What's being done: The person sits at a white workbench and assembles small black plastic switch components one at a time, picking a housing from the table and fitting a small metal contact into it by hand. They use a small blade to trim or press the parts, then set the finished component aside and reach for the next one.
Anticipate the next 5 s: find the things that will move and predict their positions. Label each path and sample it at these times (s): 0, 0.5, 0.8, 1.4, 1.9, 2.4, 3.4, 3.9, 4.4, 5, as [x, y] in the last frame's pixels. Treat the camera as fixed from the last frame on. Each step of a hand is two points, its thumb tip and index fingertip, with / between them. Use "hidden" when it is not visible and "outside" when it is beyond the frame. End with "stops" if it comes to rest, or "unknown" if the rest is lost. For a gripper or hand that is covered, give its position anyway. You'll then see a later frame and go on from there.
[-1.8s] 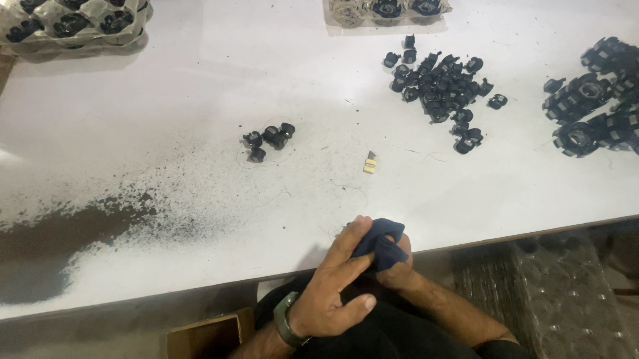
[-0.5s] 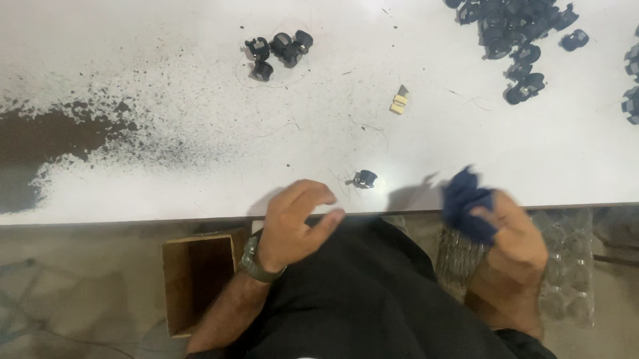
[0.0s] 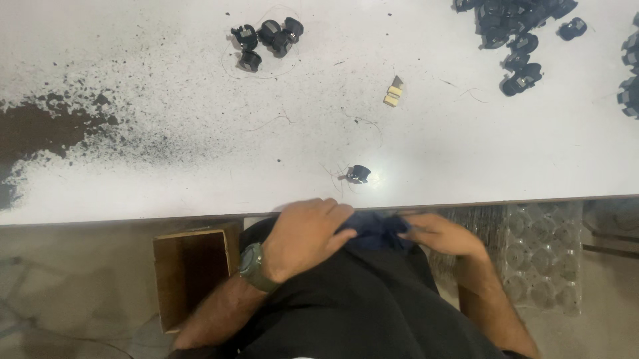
small blade with yellow taped grip: [394, 92] [394, 92] [394, 92] [394, 92] [396, 96] [371, 191] [363, 197] stops
left hand: [352, 236]/[345, 216] [361, 190]/[366, 164] [359, 194]/[358, 166] [346, 199]/[339, 184] [350, 197]/[340, 180] [347, 191]/[345, 184] [343, 194]/[342, 190] [342, 192]/[340, 187] [342, 191]/[340, 186] [338, 190]/[338, 187]
right hand: [400, 231]/[392, 234] [403, 238]/[410, 217] [383, 197]/[391, 168] [382, 172]/[394, 169] [392, 109]/[409, 107] [373, 199]/[383, 194] [356, 198]/[362, 191] [356, 201]/[362, 195] [360, 201]/[366, 203] [357, 196]/[360, 193]

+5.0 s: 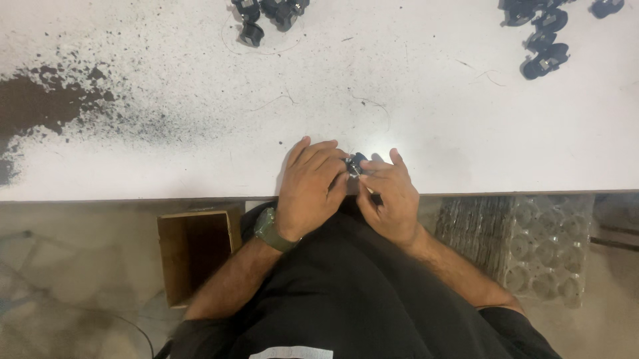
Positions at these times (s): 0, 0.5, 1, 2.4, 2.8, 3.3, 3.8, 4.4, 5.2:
small blade with yellow taped grip: [363, 182] [367, 144] [368, 153] [363, 156] [357, 159] [368, 149] [368, 186] [372, 187] [373, 184]
small black plastic switch component: [356, 164] [353, 163] [352, 169] [350, 173] [346, 177] [351, 169] [358, 170] stops
left hand: [341, 174]/[341, 172] [335, 162]/[335, 152] [338, 167]/[336, 164] [340, 176]/[342, 168] [336, 171]/[334, 168] [333, 174]/[331, 164] [353, 183]/[357, 155] stops
right hand: [361, 182]/[364, 179] [352, 179]/[360, 153] [349, 181]/[360, 164] [346, 186]/[360, 168] [345, 190]/[354, 172] [355, 181]/[362, 161] [366, 191]/[376, 180] [369, 188]/[376, 181] [371, 187]/[378, 177]

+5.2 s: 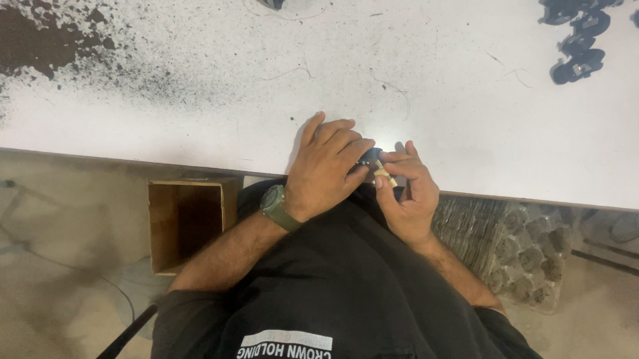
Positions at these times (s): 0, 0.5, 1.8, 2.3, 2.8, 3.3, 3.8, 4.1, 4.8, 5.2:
small blade with yellow taped grip: [383, 174] [383, 175] [383, 177] [380, 178] [380, 178] [380, 176] [446, 127] [437, 128] [397, 131] [373, 133]
small black plastic switch component: [370, 157] [370, 156] [370, 155] [369, 156] [368, 155] [369, 156] [432, 105] [545, 33] stops
small black plastic switch component: outside outside outside outside outside outside outside [290, 18] [248, 96] [367, 157]
left hand: [365, 169]/[370, 142] [364, 168]/[369, 142] [366, 168]/[370, 141] [365, 168]/[369, 141] [362, 168]/[369, 141] [362, 169]/[370, 140] [341, 85]/[340, 55] outside [250, 108]/[239, 87] [355, 167]/[364, 142]
right hand: [379, 176]/[388, 167] [378, 177]/[386, 169] [380, 178]/[389, 173] [378, 178]/[386, 175] [377, 180]/[386, 175] [376, 175]/[383, 174] [439, 129]/[450, 117] [440, 137]/[441, 129] [317, 189]/[308, 191] [361, 174]/[369, 143]

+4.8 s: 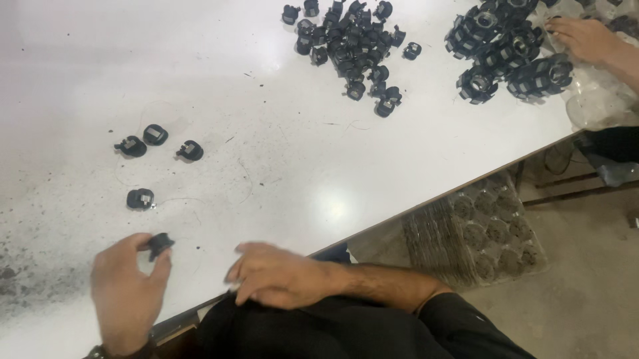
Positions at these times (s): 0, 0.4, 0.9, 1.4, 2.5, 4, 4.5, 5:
small blade with yellow taped grip: [298, 205] [280, 216] [290, 212] [292, 211] [297, 245] [299, 222] [290, 214] [296, 213]
small black plastic switch component: [160, 245] [280, 240] [282, 233] [282, 233] [281, 233] [281, 229] [285, 235] [295, 232]
left hand: [169, 253]/[152, 241] [281, 251]/[276, 228] [264, 260]/[260, 254] [285, 248]/[278, 242] [278, 250]/[275, 245] [270, 249]/[254, 221] [268, 246]/[266, 242] [277, 246]/[280, 241]
right hand: [252, 291]/[242, 299] [290, 254]/[281, 226] [292, 245]/[291, 222] [291, 243]/[291, 222] [299, 250]/[297, 241] [301, 234]/[295, 229] [297, 242]/[291, 223] [300, 243]/[299, 225]

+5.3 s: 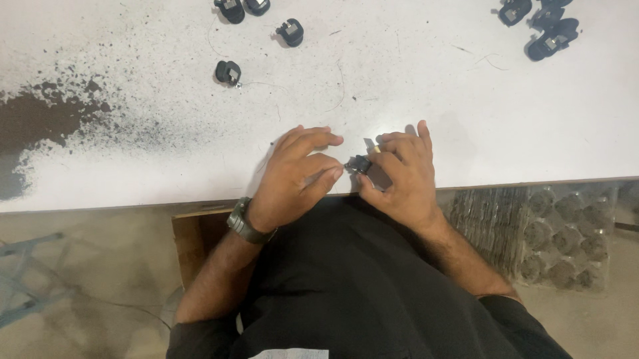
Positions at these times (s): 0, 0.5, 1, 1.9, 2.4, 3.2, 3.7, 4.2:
small blade with yellow taped grip: [372, 147] [371, 146] [366, 148] [377, 135] [375, 182] [368, 173] [401, 137] [369, 143]
small black plastic switch component: [358, 165] [358, 164] [360, 166] [360, 163] [366, 165] [363, 158] [580, 26] [580, 26]
left hand: [334, 173]/[335, 172] [340, 171]/[338, 167] [351, 171]/[348, 164] [345, 170]/[339, 165] [352, 174]/[343, 171] [350, 176]/[346, 170] [175, 165]/[163, 163] [251, 78]/[213, 42]
right hand: [361, 179]/[369, 157] [360, 176]/[369, 155] [359, 179]/[365, 160] [368, 174]/[372, 153] [372, 181]/[376, 177] [370, 175]/[372, 168] [404, 146]/[408, 137] [380, 156]/[377, 148]

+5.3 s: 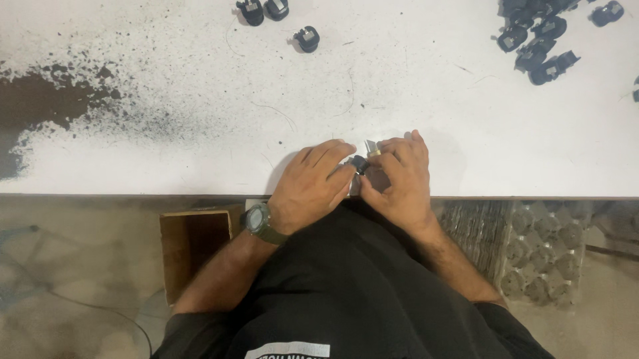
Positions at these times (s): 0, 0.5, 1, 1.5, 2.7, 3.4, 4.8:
small blade with yellow taped grip: [372, 149] [413, 156] [360, 182] [361, 184] [361, 189] [377, 141] [362, 151]
left hand: [345, 182]/[349, 168] [350, 179]/[344, 167] [340, 177]/[339, 168] [338, 180]/[339, 171] [339, 179]/[339, 173] [341, 155]/[337, 152] [344, 179]/[345, 173]
right hand: [363, 179]/[370, 161] [395, 171]/[399, 164] [362, 187]/[365, 181] [360, 187]/[364, 182] [359, 188]/[361, 187] [362, 184]/[373, 154] [353, 185]/[359, 162]

